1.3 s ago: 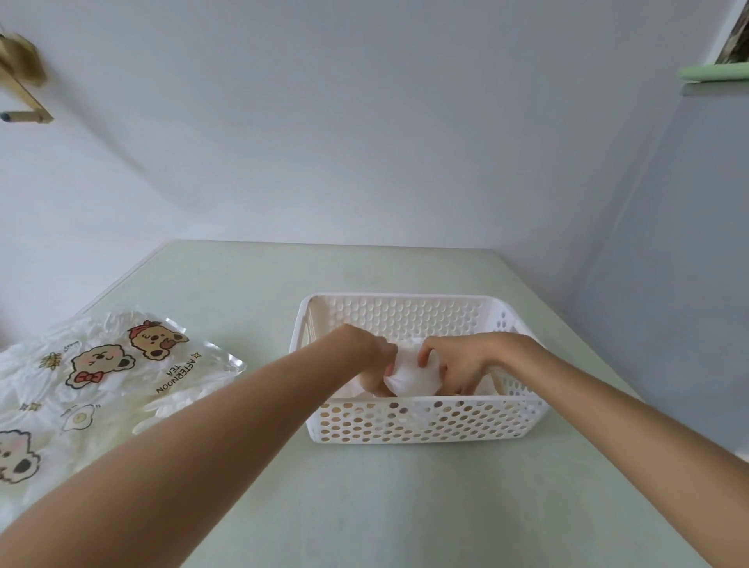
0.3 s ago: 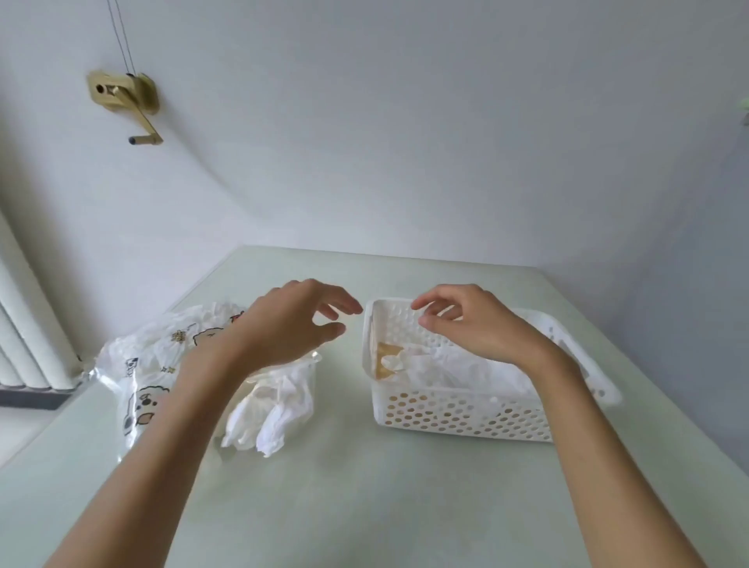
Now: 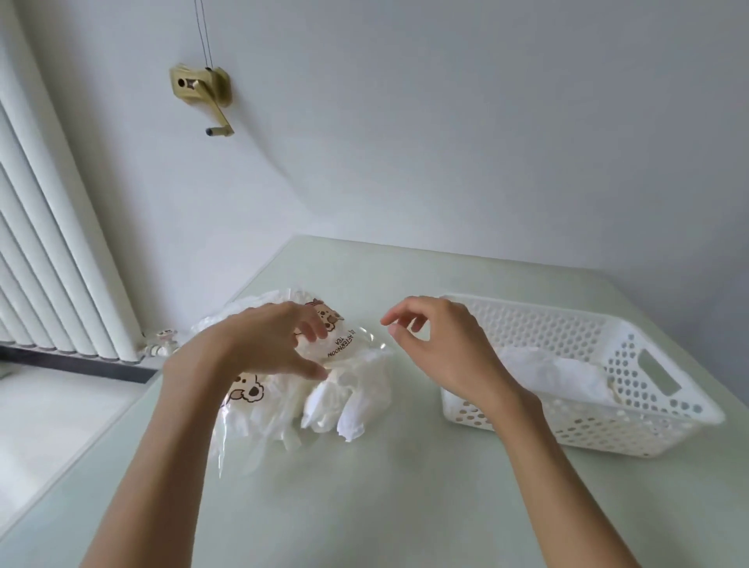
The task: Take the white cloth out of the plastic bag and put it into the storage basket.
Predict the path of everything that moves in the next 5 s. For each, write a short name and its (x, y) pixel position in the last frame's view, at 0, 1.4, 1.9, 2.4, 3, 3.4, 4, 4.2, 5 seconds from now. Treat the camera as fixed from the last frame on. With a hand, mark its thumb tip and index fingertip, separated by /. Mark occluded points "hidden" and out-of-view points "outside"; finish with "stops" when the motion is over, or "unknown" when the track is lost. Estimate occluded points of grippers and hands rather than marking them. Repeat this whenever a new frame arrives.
white cloth glove: (363, 398) (382, 351) (384, 342) (369, 289) (417, 306) (550, 337) (635, 290) (616, 279) (618, 263)
left hand: (327, 378)/(329, 339) (376, 344)/(381, 337) (388, 338)/(383, 335) (338, 265)/(353, 283) (405, 254)/(408, 275) (518, 300)/(525, 294) (547, 272)/(555, 296) (530, 262)/(549, 271) (546, 217)/(521, 241)
right hand: (390, 324)/(381, 328) (401, 346)/(390, 335) (389, 310)/(396, 312) (413, 281)/(408, 287) (425, 285)/(437, 219) (547, 260)/(545, 280) (705, 226)/(709, 230) (706, 224)/(712, 221) (713, 230)/(721, 239)

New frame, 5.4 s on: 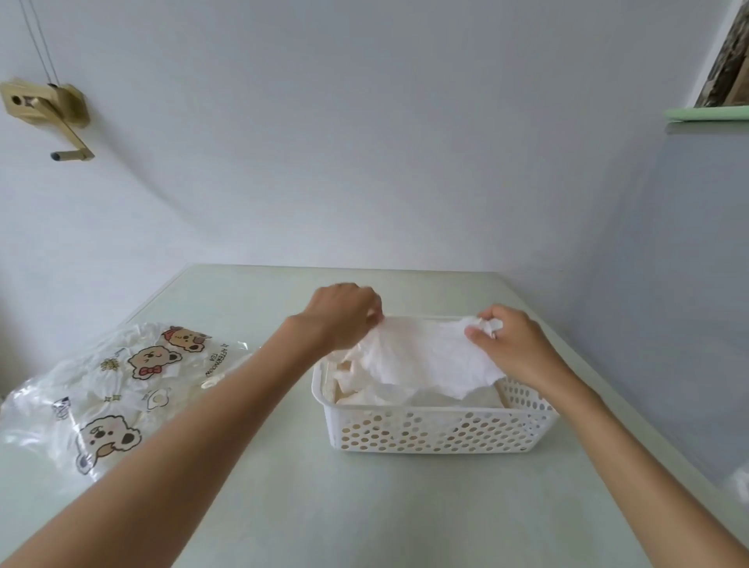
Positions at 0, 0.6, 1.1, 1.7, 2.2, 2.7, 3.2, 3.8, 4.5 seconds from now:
white cloth glove: (427, 355) (427, 381) (423, 385) (416, 384) (425, 387) (414, 391) stops
white cloth glove: hidden hidden hidden hidden (218, 405) (218, 405) (218, 405) (212, 414) (210, 391)
left hand: (381, 305)/(381, 309) (419, 345)/(407, 336) (379, 384)/(378, 379) (367, 361)/(380, 348) (373, 410)/(390, 364) (416, 369)/(403, 340) (207, 403)/(205, 384) (167, 369)/(211, 370) (231, 410)/(229, 369)
right hand: (464, 327)/(470, 322) (493, 361)/(480, 346) (466, 412)/(443, 375) (446, 422)/(440, 373) (478, 407)/(439, 368) (458, 367)/(436, 355) (272, 345)/(254, 340) (238, 395)/(248, 422) (226, 366)/(219, 374)

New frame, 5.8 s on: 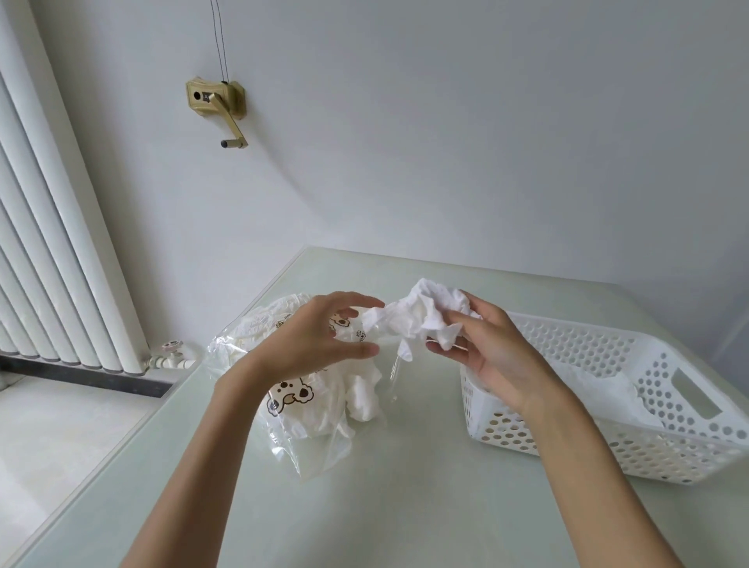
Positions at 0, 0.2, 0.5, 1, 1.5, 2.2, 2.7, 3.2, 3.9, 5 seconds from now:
white cloth glove: (419, 313) (458, 306) (519, 336) (645, 315) (669, 357) (691, 333) outside (731, 354) (671, 292) (599, 388)
left hand: (380, 345)/(389, 303) (422, 338)/(415, 256) (501, 302)/(499, 307) (580, 281)/(579, 308) (618, 345)/(625, 302) (561, 326)/(566, 326) (673, 309)/(612, 249) (625, 297)/(617, 310) (518, 257)/(545, 260) (562, 407)/(551, 376)
right hand: (431, 310)/(421, 306) (468, 299)/(456, 294) (511, 312)/(498, 309) (632, 291)/(612, 301) (651, 274)/(695, 333) (731, 275)/(712, 285) (725, 210)/(698, 228) (688, 293)/(666, 286) (682, 269)/(664, 267) (581, 406)/(555, 373)

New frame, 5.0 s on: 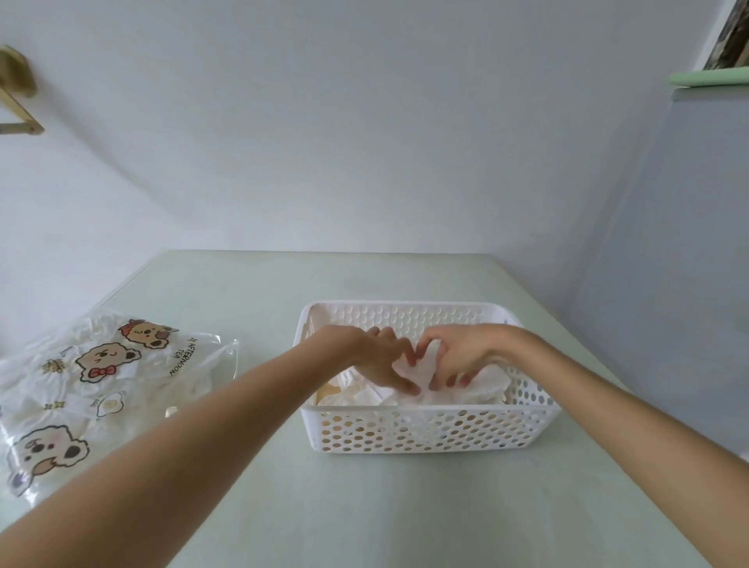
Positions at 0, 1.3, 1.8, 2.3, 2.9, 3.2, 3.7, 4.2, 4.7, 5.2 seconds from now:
white cloth glove: (424, 375) (404, 391) stops
white cloth glove: (186, 427) (186, 427) (190, 418) (219, 352) (244, 347) (260, 325) (353, 375) (439, 350) (457, 319) (428, 320)
left hand: (414, 393)/(411, 360) (175, 407)/(166, 375) (116, 403)/(140, 403) (138, 419)/(154, 402) (219, 359)/(233, 359) (191, 320)/(212, 341) (336, 273)/(339, 304) (406, 299)/(386, 337) (408, 323)/(394, 235) (428, 273)/(422, 294)
right hand: (431, 388)/(412, 357) (269, 348)/(252, 350) (192, 412)/(190, 434) (223, 327)/(232, 347) (221, 276)/(246, 318) (278, 275)/(283, 265) (378, 346)/(372, 345) (445, 298)/(431, 304) (458, 252)/(453, 252) (477, 264)/(467, 247)

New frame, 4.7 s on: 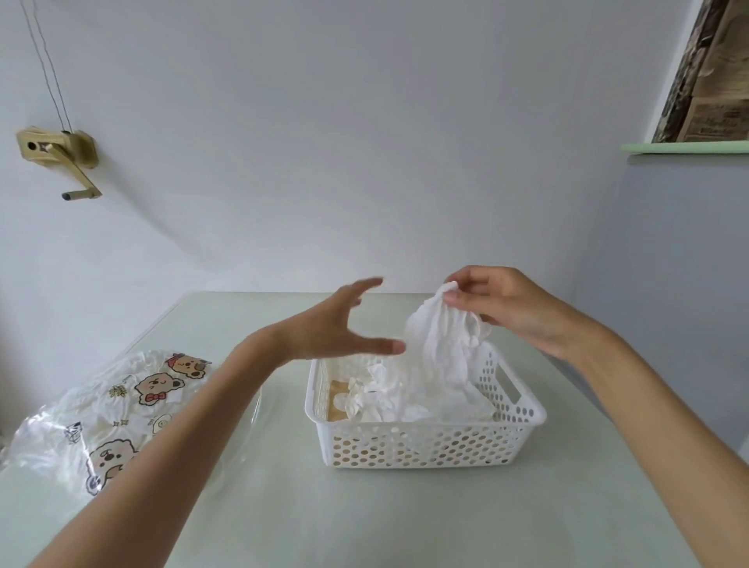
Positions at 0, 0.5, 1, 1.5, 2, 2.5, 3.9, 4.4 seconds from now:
white cloth glove: (442, 349) (418, 350) (367, 302) (412, 394) (410, 396) (416, 395) (391, 403) (391, 403)
left hand: (404, 352)/(392, 283) (418, 313)/(415, 329) (331, 265)/(351, 276) (408, 354)/(410, 347) (371, 420)/(356, 405) (359, 387)/(373, 373) (319, 372)/(327, 371) (203, 423)/(186, 396)
right hand: (441, 298)/(437, 297) (456, 306)/(449, 292) (408, 260)/(404, 258) (453, 367)/(451, 362) (465, 392)/(461, 371) (471, 384)/(459, 379) (388, 378)/(385, 380) (226, 405)/(210, 409)

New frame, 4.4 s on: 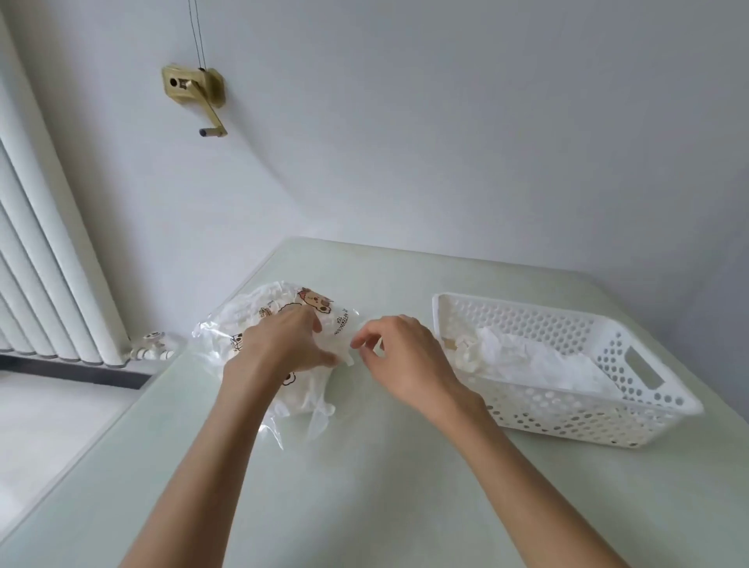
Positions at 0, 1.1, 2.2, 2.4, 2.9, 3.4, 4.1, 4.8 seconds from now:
white cloth glove: hidden (339, 352) (343, 383) (346, 375) (382, 368) (424, 335) (519, 289) (548, 299)
left hand: (338, 353)/(320, 326) (297, 343)/(312, 330) (321, 366)/(323, 327) (318, 363)/(322, 326) (337, 360)/(328, 321) (383, 379)/(395, 290) (512, 282)/(519, 288) (546, 324)/(529, 251)
right hand: (364, 339)/(348, 341) (372, 336)/(368, 343) (343, 378)/(361, 386) (355, 374)/(370, 369) (385, 349)/(394, 345) (422, 308)/(422, 308) (525, 283)/(528, 315) (546, 300)/(541, 287)

